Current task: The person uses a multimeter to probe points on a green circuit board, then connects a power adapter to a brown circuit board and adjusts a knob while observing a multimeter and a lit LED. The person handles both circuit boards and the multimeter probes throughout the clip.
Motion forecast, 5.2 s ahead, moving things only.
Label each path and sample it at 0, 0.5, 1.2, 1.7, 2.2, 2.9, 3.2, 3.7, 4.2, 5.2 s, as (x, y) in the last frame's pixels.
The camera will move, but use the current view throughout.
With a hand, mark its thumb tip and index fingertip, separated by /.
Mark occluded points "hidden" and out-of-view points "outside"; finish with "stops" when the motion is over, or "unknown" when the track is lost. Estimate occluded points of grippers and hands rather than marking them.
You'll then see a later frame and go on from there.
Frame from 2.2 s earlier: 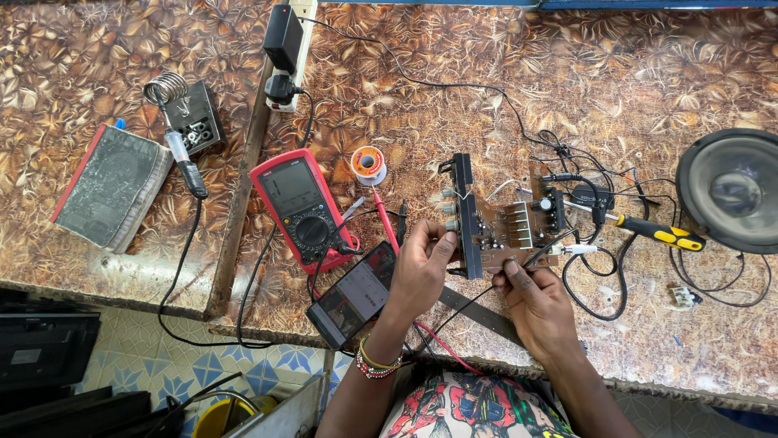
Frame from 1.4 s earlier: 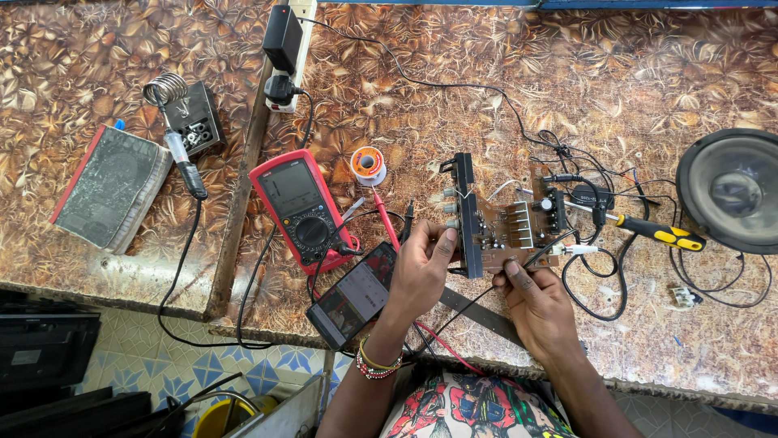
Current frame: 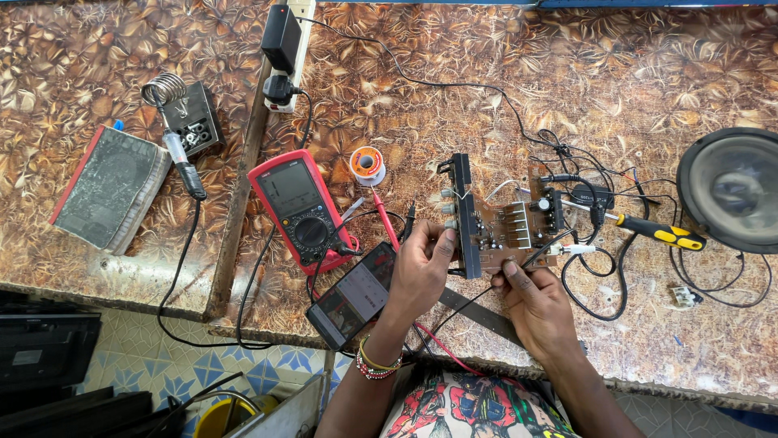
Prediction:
left hand: (452, 233)/(451, 242) (452, 232)/(450, 244) (453, 232)/(452, 241) (453, 232)/(452, 243) (453, 233)/(452, 243) (454, 233)/(453, 242) (450, 231)/(453, 246) (455, 236)/(454, 249) (456, 248)/(454, 248) (459, 264)/(453, 244)

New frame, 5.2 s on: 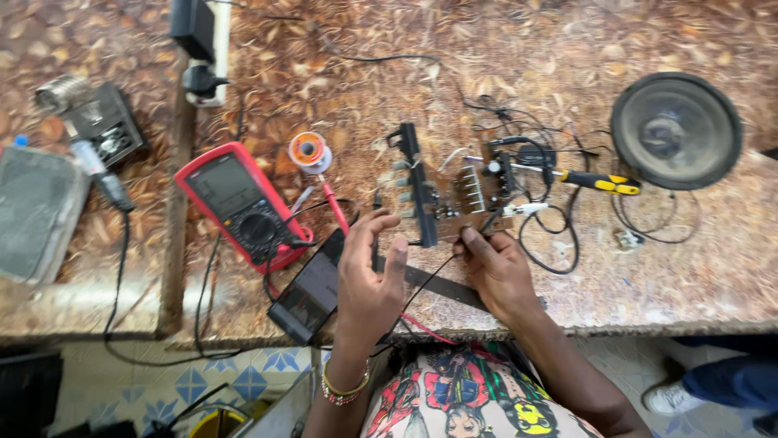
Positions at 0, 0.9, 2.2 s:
brown circuit board with black knob panel: (461, 191) (453, 202) (441, 211)
left hand: (400, 239)/(396, 220) (332, 261)/(335, 227) (371, 301)/(339, 262)
right hand: (470, 233)/(467, 240) (484, 245)/(459, 238) (475, 286)/(473, 243)

